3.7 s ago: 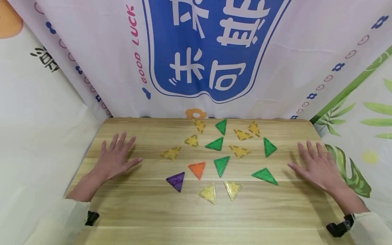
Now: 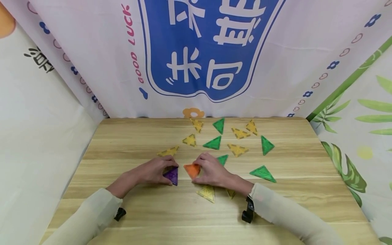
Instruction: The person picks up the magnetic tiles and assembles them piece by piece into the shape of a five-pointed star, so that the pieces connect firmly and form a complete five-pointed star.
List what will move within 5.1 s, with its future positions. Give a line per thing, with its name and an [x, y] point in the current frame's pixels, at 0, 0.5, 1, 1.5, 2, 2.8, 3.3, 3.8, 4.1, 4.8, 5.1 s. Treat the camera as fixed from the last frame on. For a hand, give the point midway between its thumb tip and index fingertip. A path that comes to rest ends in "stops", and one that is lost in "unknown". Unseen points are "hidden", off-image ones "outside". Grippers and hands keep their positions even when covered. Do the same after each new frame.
orange triangular magnetic tile: [192, 171] [187, 172] [184, 172] [184, 172] [182, 172] stops
yellow equilateral magnetic tile: [190, 140] [190, 140] [190, 140] [190, 140] [190, 140] [190, 141] [190, 140] [190, 142] [190, 143] [192, 157] [195, 166]
right hand: [187, 173] [181, 174] [180, 174] [182, 171] [187, 154] [187, 142] [187, 142] [187, 142] [186, 144] [190, 157] [193, 165]

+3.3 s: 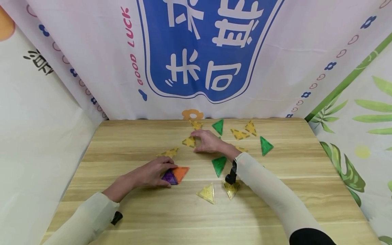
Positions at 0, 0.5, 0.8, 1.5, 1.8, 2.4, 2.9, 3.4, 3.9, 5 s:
purple triangular magnetic tile: [170, 178] [170, 178] [170, 178] [171, 177] [172, 176] [172, 176] [172, 176] [174, 178] [172, 180] [179, 190]
yellow equilateral magnetic tile: [190, 142] [190, 143] [190, 145] [191, 158] [195, 167] [193, 174] [191, 173] [191, 173] [191, 173] [183, 168]
left hand: [170, 177] [170, 177] [170, 177] [171, 176] [171, 175] [172, 174] [172, 174] [177, 171] [179, 174] [174, 179]
right hand: [186, 143] [186, 143] [186, 145] [190, 158] [193, 166] [191, 173] [190, 172] [196, 175] [201, 194] [198, 191]

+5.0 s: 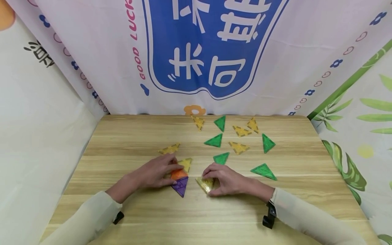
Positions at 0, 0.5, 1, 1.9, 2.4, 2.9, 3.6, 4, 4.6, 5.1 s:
yellow equilateral magnetic tile: [206, 184] [203, 167] [199, 162] [196, 163] stops
yellow equilateral magnetic tile: [233, 187] [233, 187] [233, 187] [233, 187] [233, 187] [233, 187] [234, 184] [234, 184] [231, 185] [218, 183]
right hand: [200, 187] [195, 169] [191, 164] [188, 165] [195, 166] [208, 175] [223, 185] [223, 187] [220, 187] [208, 184]

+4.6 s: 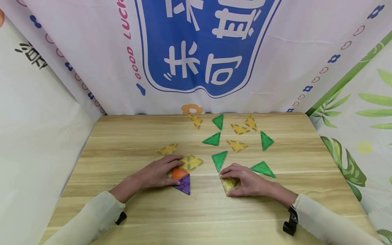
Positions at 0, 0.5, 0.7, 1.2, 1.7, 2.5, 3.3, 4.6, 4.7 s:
purple triangular magnetic tile: [184, 184] [184, 184] [184, 184] [184, 184] [184, 184] [184, 185] [167, 192] [124, 192] [124, 192]
orange triangular magnetic tile: [179, 174] [179, 174] [179, 174] [178, 173] [179, 174] [178, 175] [162, 181] [123, 179] [122, 179]
yellow equilateral magnetic tile: [185, 162] [185, 162] [185, 162] [185, 162] [185, 162] [185, 162] [169, 169] [133, 169] [131, 169]
yellow equilateral magnetic tile: [195, 162] [194, 162] [194, 162] [194, 162] [195, 162] [192, 162] [177, 169] [140, 169] [139, 169]
yellow equilateral magnetic tile: [228, 184] [216, 182] [212, 182] [203, 181] [199, 183] [195, 184] [177, 192] [136, 192] [135, 192]
right hand: [218, 186] [206, 184] [202, 183] [193, 182] [188, 184] [190, 176] [175, 182] [139, 182] [138, 182]

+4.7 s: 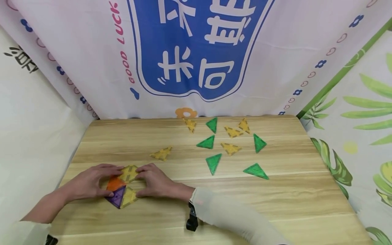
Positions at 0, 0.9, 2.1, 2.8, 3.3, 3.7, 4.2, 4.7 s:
yellow right-angled magnetic tile: [162, 154] [162, 154] [163, 153] [170, 159] stops
green triangular magnetic tile: [213, 163] [213, 163] [214, 164] [210, 168] [211, 169] [209, 168] [197, 160] [188, 154]
left hand: [115, 184] [130, 170] [159, 155] [165, 159] [163, 158] [163, 158] [163, 156] [165, 155]
right hand: [132, 186] [159, 183] [207, 165] [206, 168] [209, 170] [207, 170] [195, 162] [185, 157]

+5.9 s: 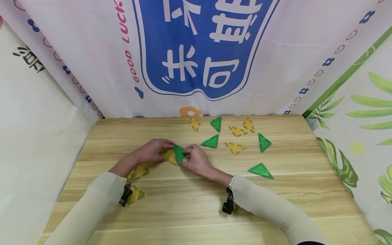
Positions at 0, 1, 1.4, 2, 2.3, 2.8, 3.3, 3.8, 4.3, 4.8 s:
yellow right-angled magnetic tile: [194, 124] [194, 124] [194, 124] [194, 124] [195, 126] [193, 128] [191, 131] [189, 133] [187, 133] [186, 133]
green triangular magnetic tile: [261, 170] [261, 170] [261, 170] [261, 170] [256, 171] [255, 172] [254, 170] [253, 171] [253, 172] [241, 163]
left hand: [166, 153] [176, 136] [183, 131] [187, 127] [189, 128] [186, 131] [182, 135] stops
right hand: [176, 158] [201, 161] [225, 163] [251, 170] [253, 173] [253, 174] [251, 172] [251, 170] [250, 167] [238, 158]

